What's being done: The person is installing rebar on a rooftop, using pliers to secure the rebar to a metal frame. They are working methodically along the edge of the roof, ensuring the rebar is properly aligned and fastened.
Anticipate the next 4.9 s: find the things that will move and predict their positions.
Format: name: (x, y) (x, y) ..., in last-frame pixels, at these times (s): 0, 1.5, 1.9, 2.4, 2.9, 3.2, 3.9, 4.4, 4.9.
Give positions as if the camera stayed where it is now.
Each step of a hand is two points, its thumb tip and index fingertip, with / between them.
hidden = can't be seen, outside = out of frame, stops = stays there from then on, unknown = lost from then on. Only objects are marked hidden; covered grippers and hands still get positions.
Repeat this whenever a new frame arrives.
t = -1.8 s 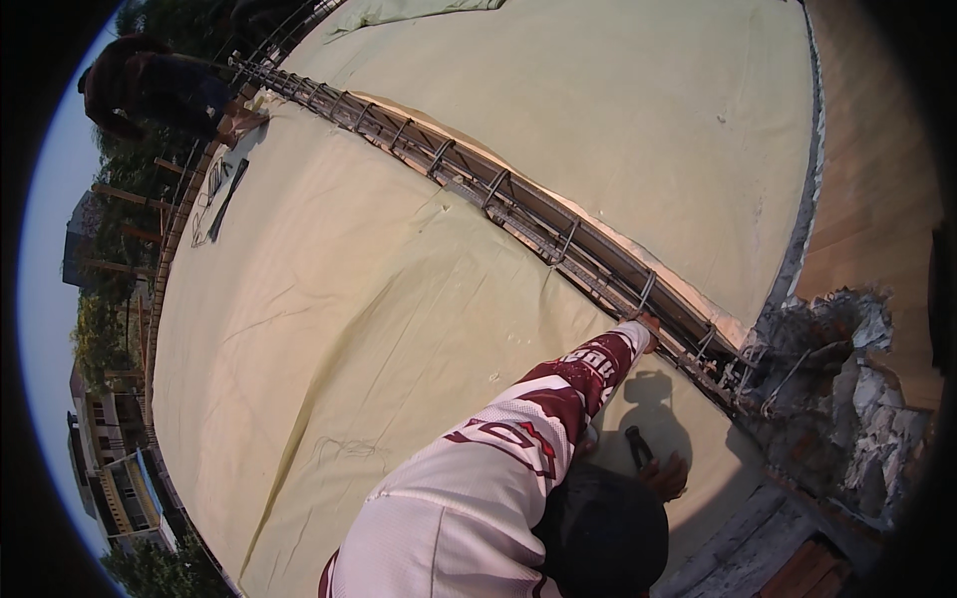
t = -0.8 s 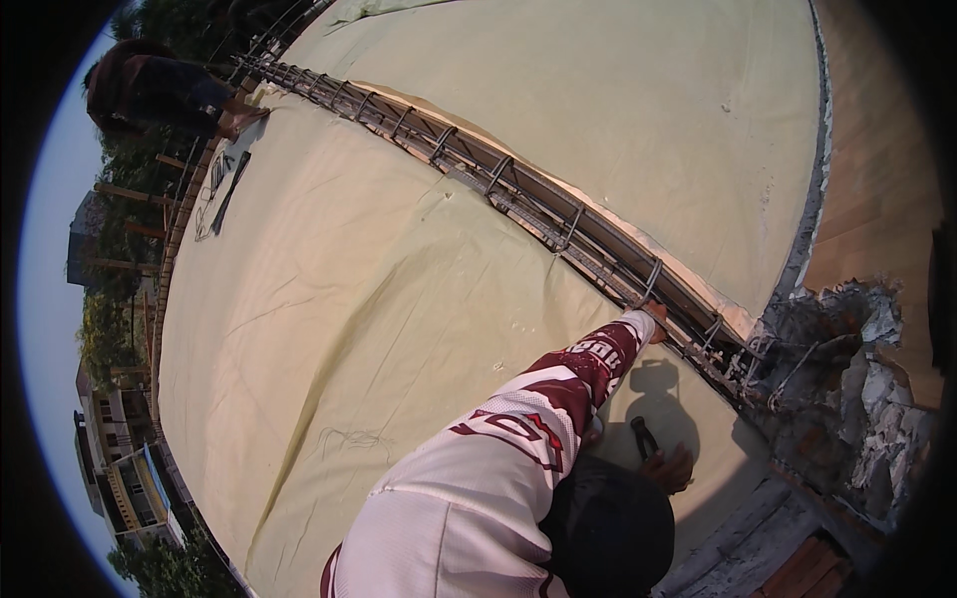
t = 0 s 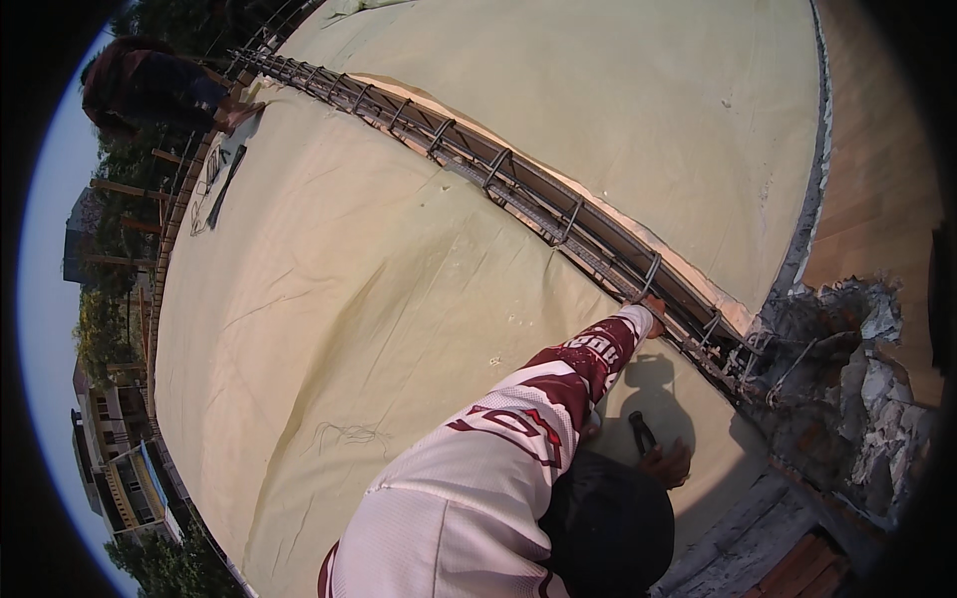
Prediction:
red-handled pincer pliers: (643, 435) (643, 435) (643, 435) (643, 435) (643, 435) (640, 452) (632, 453) (633, 453) (648, 448)
left hand: (656, 329)/(650, 316) (652, 323)/(641, 311) (649, 321)/(638, 309) (641, 318)/(636, 310) (647, 321)/(646, 317) (662, 332)/(645, 323) (665, 323)/(645, 324) (661, 333)/(646, 326) (661, 340)/(659, 335)
right hand: (662, 444)/(683, 440) (719, 407)/(731, 404) (724, 407)/(729, 403) (724, 407)/(729, 407) (677, 442)/(693, 428) (649, 474)/(669, 458) (640, 478)/(654, 470) (641, 479)/(654, 470) (652, 470)/(662, 462)

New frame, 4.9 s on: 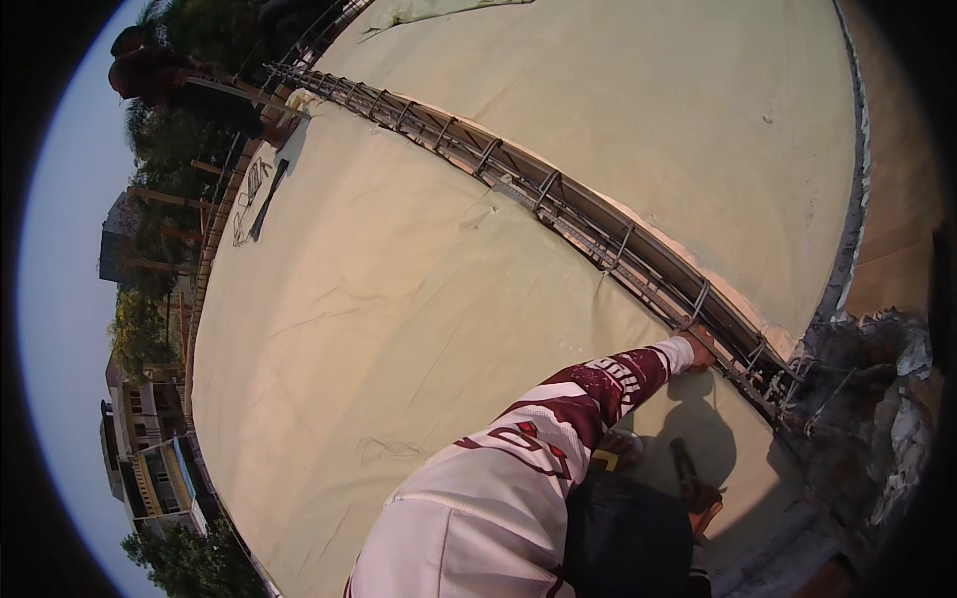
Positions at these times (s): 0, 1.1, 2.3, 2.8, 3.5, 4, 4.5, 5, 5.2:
red-handled pincer pliers: (686, 471) (690, 462) (680, 470) (677, 474) (690, 472) (688, 469) (675, 478) stops
left hand: (705, 363)/(703, 357) (715, 353)/(705, 343) (705, 354)/(696, 342) (705, 358)/(691, 345) (705, 363)/(699, 345) (704, 364)/(697, 345) (698, 363)/(691, 348) (702, 358)/(694, 334) (704, 358)/(693, 335)
right hand: (688, 493)/(698, 485) (687, 487)/(699, 481) (681, 495)/(693, 481) (676, 501)/(692, 484) (751, 477)/(766, 490) (666, 483)/(684, 469) (659, 498)/(681, 481) (663, 501)/(676, 487) (663, 501)/(675, 489)

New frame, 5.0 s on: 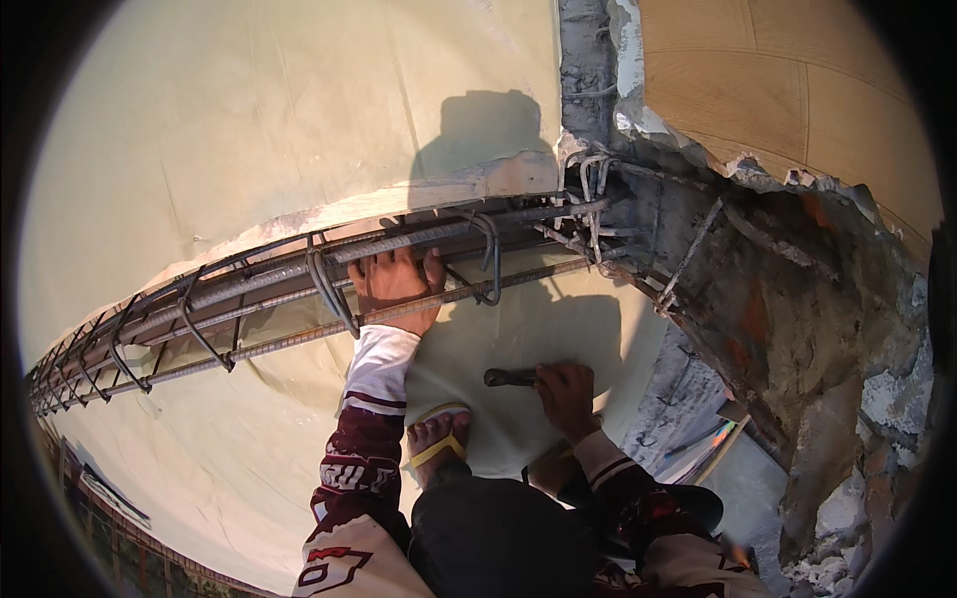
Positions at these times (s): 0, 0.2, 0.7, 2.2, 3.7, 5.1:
red-handled pincer pliers: (528, 378) (530, 378) (527, 379) (556, 354) (619, 308) (607, 318)
left hand: (431, 258)/(398, 232) (433, 258)/(397, 236) (429, 251)/(393, 229) (385, 216)/(375, 205) (397, 235)/(382, 239) (395, 243)/(382, 229)
right hand: (539, 387)/(538, 368) (539, 388)/(540, 370) (541, 386)/(541, 370) (557, 383)/(541, 374) (624, 322)/(606, 321) (614, 329)/(593, 329)

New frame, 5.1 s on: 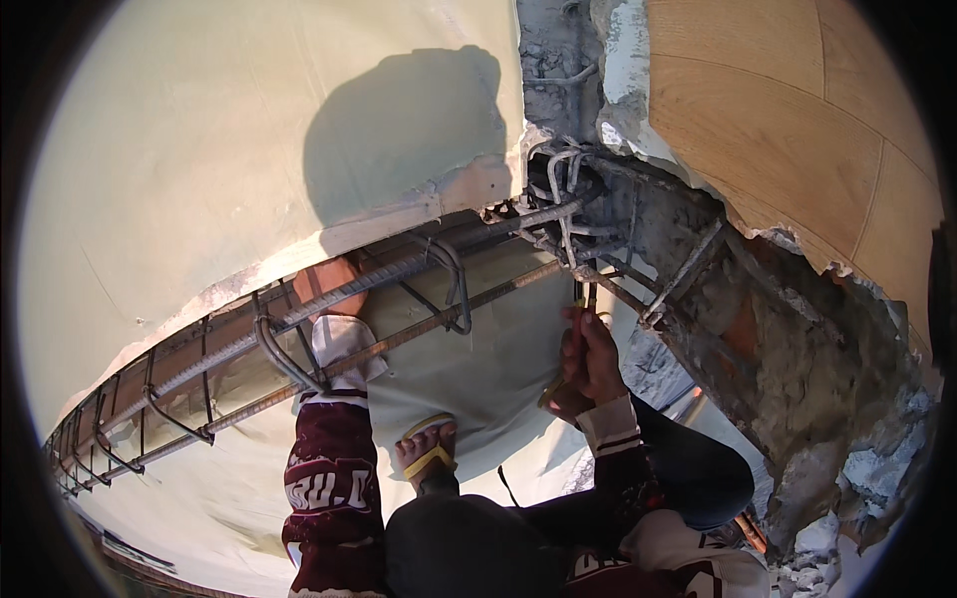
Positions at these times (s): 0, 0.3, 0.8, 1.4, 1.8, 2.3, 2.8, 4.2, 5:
red-handled pincer pliers: (582, 303) (577, 297) (573, 296) (573, 295) (579, 288) (582, 292) (575, 289) (561, 292) (557, 291)
left hand: (349, 252)/(333, 238) (347, 246)/(330, 230) (342, 237)/(329, 229) (341, 234)/(329, 222) (351, 236)/(342, 236) (356, 244)/(350, 248) (358, 244)/(345, 239) (335, 237)/(323, 215) (329, 274)/(321, 259)
right hand: (589, 313)/(568, 312) (582, 308)/(562, 308) (575, 307)/(555, 307) (573, 305)/(553, 305) (578, 300)/(560, 301) (579, 300)/(563, 302) (571, 298)/(557, 302) (536, 311)/(540, 315) (532, 314)/(539, 317)

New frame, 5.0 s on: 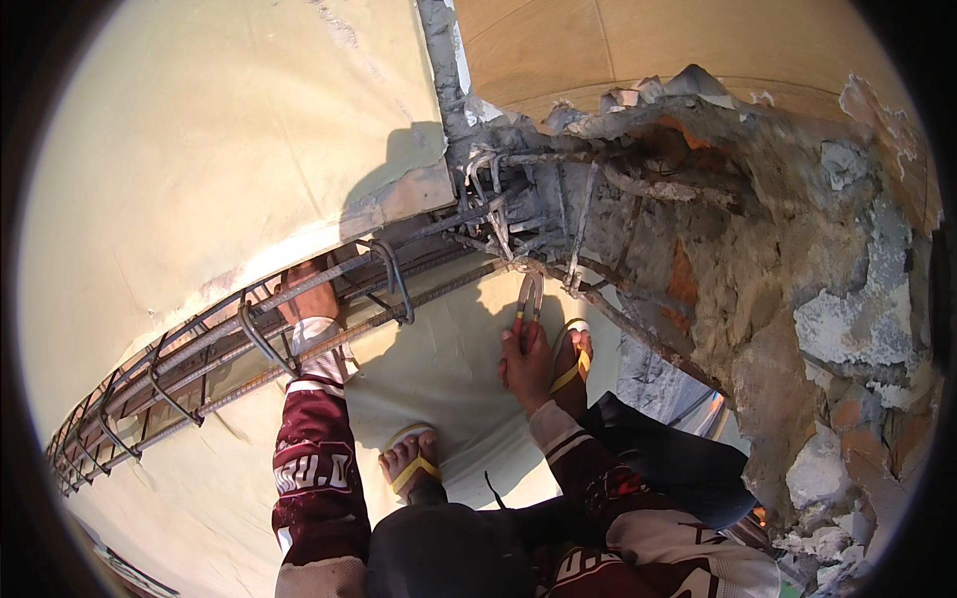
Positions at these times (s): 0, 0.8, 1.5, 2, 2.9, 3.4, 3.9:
left hand: (318, 305)/(311, 292) (333, 279)/(319, 266) (346, 266)/(319, 262) (349, 255)/(317, 252) (345, 265)/(319, 259) stops

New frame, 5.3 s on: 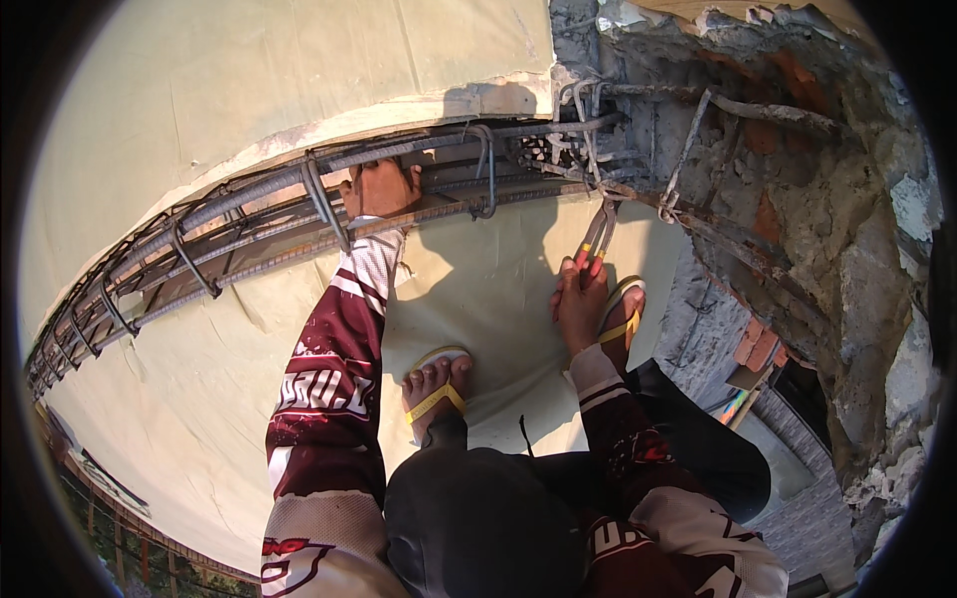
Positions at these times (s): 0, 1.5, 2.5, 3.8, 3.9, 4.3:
left hand: (415, 169)/(381, 158) (405, 174)/(380, 163) (406, 170)/(376, 155) (456, 254)/(438, 210) (453, 262)/(441, 222) (386, 290)/(380, 267)
right hand: (566, 263)/(573, 268) (564, 262)/(570, 269) (563, 262)/(570, 270) (562, 281)/(570, 286) (563, 279)/(571, 285) (568, 271)/(572, 279)

